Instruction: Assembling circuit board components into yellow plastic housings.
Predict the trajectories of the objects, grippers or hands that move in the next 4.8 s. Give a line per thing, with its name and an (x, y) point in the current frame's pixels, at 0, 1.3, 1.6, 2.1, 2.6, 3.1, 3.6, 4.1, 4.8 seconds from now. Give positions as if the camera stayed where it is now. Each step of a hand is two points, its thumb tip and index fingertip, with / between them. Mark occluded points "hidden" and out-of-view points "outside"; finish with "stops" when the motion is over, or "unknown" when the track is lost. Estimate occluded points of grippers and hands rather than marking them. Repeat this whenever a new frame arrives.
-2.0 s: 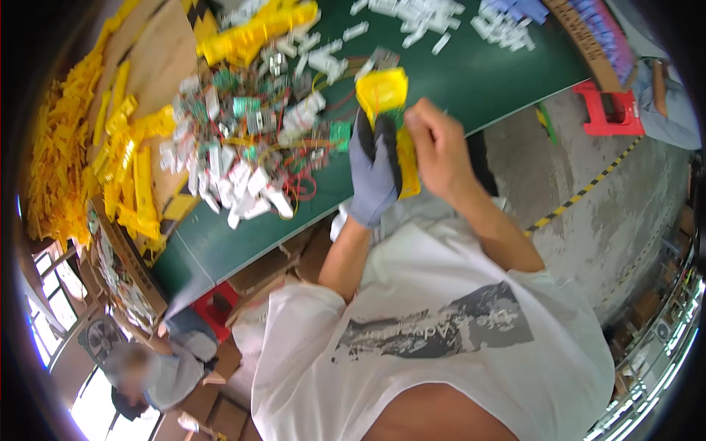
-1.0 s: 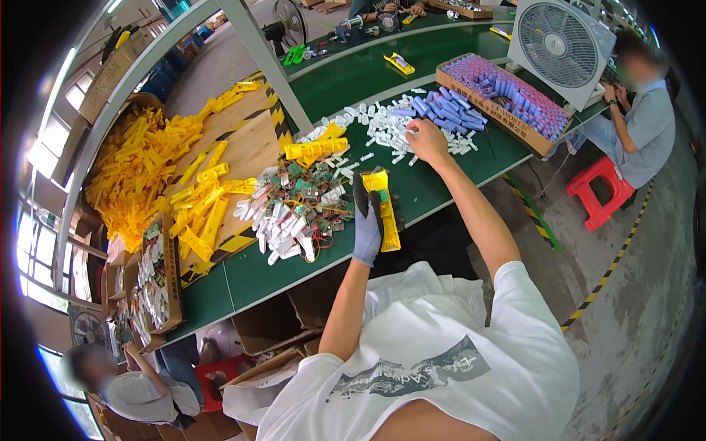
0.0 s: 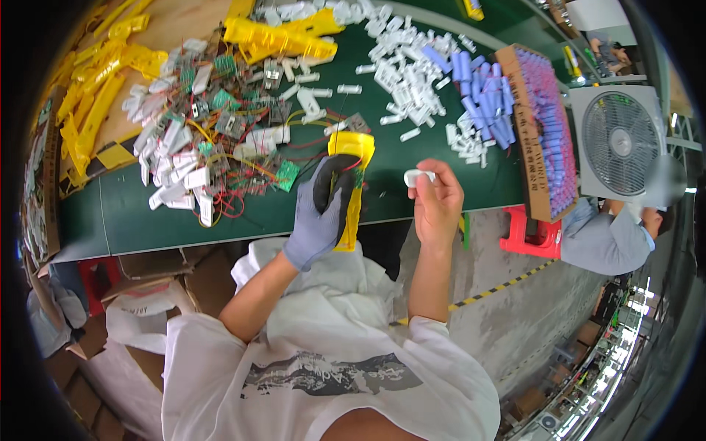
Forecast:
yellow plastic housing with circuit board: (352, 190) (359, 183) (362, 169) (365, 167) (357, 168) (361, 163) (378, 168) (390, 195) (380, 191)
white oval plastic cover: (418, 178) (372, 180) (372, 183) (378, 184) (372, 186) (373, 178) hidden hidden hidden
left hand: (346, 178)/(351, 161) (350, 180)/(358, 157) (359, 183)/(360, 158) (365, 196)/(365, 169) (360, 195)/(363, 175) (360, 178)/(364, 155) (317, 205)/(280, 164) (393, 206)/(396, 189) (357, 205)/(362, 192)
right hand: (412, 173)/(416, 159) (356, 199)/(368, 169) (368, 201)/(378, 167) (372, 199)/(379, 170) (366, 202)/(368, 174) (372, 199)/(375, 165) (384, 202)/(405, 172) (392, 215)/(409, 173) (415, 196)/(421, 168)

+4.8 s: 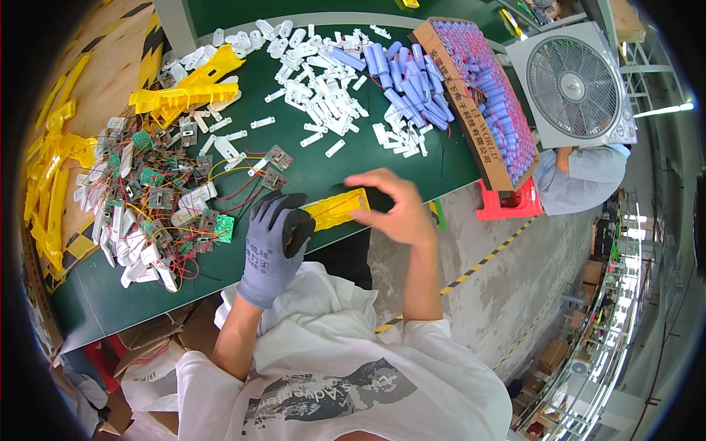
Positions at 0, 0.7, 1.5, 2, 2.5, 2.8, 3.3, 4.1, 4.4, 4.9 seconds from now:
yellow plastic housing with circuit board: (322, 212) (326, 213) (322, 216) (321, 213) (304, 229) (297, 229) (305, 229) (322, 226) (312, 229) (307, 229)
purple cylindrical battery: (398, 104) (393, 106) (339, 212) (337, 210) (315, 229) (306, 228) (306, 229) (305, 237) (317, 230) (318, 229)
small white plastic strip: (335, 148) (335, 148) (335, 148) (335, 148) (336, 146) (342, 149) (345, 215) (345, 213) hidden hidden
left hand: (304, 231)/(303, 219) (308, 230)/(307, 219) (311, 226)/(308, 216) (318, 235)/(315, 204) (294, 247)/(291, 224) (287, 247)/(282, 224) (297, 246)/(293, 224) (305, 247)/(296, 227) (301, 248)/(293, 227) (294, 245)/(288, 225)
right hand: (360, 206)/(358, 176) (397, 118)/(405, 103) (360, 214)/(351, 202) (340, 236)/(332, 214) (349, 143)/(354, 134) (352, 141)/(357, 138) (356, 195)/(362, 192) (356, 204)/(354, 189) (345, 209)/(341, 191) (332, 240)/(323, 208)

